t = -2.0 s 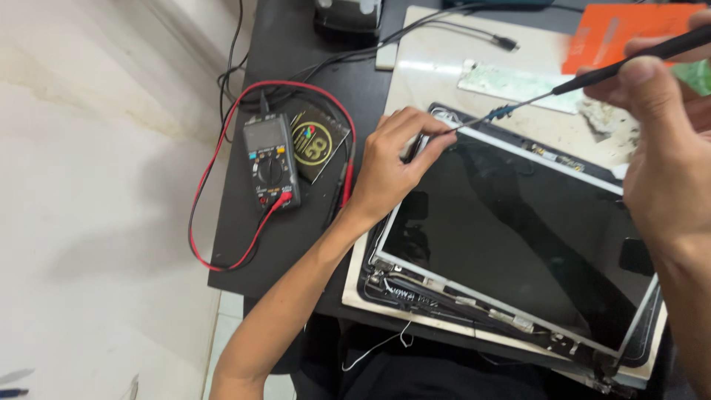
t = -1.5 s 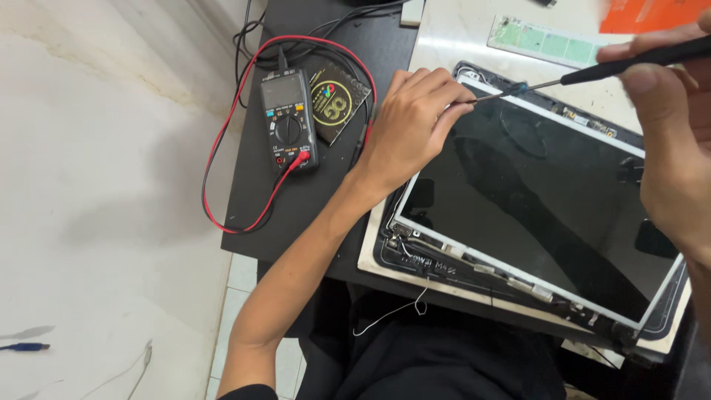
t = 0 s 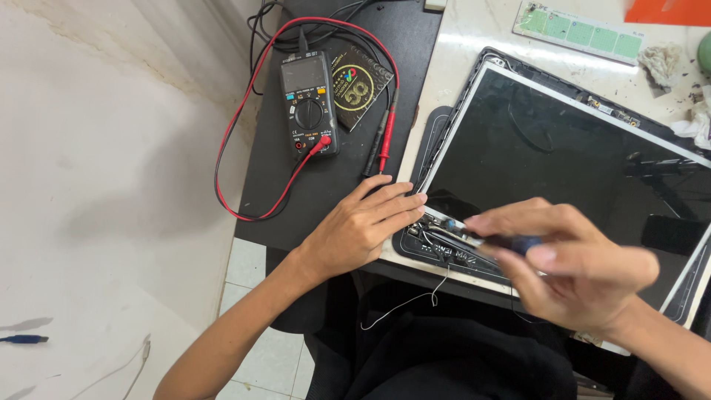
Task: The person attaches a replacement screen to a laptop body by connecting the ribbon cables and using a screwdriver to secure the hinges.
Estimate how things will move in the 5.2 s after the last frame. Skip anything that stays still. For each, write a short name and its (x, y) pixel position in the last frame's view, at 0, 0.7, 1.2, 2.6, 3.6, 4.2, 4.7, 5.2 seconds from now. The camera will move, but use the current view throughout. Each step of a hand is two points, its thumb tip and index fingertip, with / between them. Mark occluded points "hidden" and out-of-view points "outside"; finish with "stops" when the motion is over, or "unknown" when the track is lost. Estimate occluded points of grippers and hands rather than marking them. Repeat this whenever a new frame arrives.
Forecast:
black precision screwdriver: (500, 240) (489, 245) (493, 253) outside outside stops
left hand: (388, 220)/(421, 208) (387, 221)/(420, 209) (400, 226)/(418, 209) (526, 270)/(569, 260) (518, 243)/(537, 232) outside (693, 244)/(674, 235) (671, 265)/(634, 255)
right hand: (490, 257)/(528, 241) (487, 264)/(499, 252) (478, 265)/(492, 258) outside outside outside/(704, 315) outside outside

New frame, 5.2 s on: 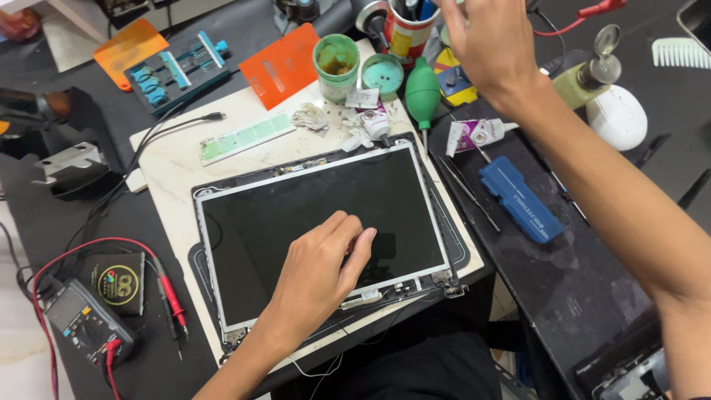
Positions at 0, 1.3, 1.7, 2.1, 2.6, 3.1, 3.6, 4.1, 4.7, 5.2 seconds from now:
black precision screwdriver: (561, 183) (561, 183) (561, 183) (567, 184) (608, 133) stops
blue plastic tool case: (520, 200) (520, 200) (520, 200) (520, 200) (513, 193) (569, 205) (549, 212) stops
purple and white glue tube: (478, 134) (478, 134) (478, 134) (478, 134) (478, 134) (498, 133) (494, 130) (497, 118) (493, 123) (493, 123)
crumpled glue tube with black cap: (372, 118) (372, 118) (372, 118) (372, 118) (372, 118) (372, 118) (372, 118) (359, 107) (397, 124) (532, 114)
left hand: (371, 236)/(353, 246) (404, 268)/(421, 253) (434, 226)/(442, 214) (457, 193)/(444, 185) (457, 180)/(467, 145) (470, 155)/(483, 118) (444, 154)/(467, 119) (388, 132)/(375, 122) (406, 144)/(414, 127) (289, 157)/(298, 126)
right hand: (448, 8)/(457, 5) outside (478, 74)/(475, 47) (540, 172)/(550, 147) (502, 212)/(515, 158) (538, 193)/(569, 140) (489, 159)/(498, 129) (477, 153)/(514, 119) (431, 173)/(437, 119) (542, 117)/(566, 112)

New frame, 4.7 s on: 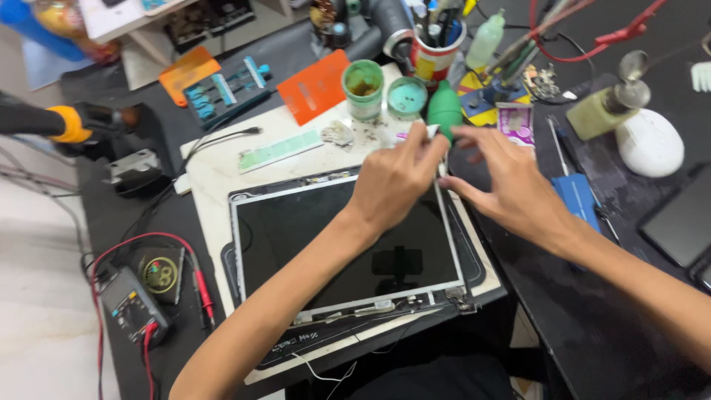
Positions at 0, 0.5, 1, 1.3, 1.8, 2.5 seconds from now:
crumpled glue tube with black cap: (417, 136) (558, 137) stops
green and white flat strip: (280, 149) (280, 143) (269, 120) (257, 122) stops
left hand: (425, 156)/(433, 140) (319, 161)/(329, 134) (259, 132)/(264, 106) (298, 167)/(293, 141) (264, 275)/(251, 247) (248, 276)/(248, 256)
right hand: (446, 184)/(455, 133) (570, 141)/(595, 138) (512, 173)/(547, 148) (441, 271)/(443, 214) (441, 292)/(449, 244) (443, 305)/(449, 251)

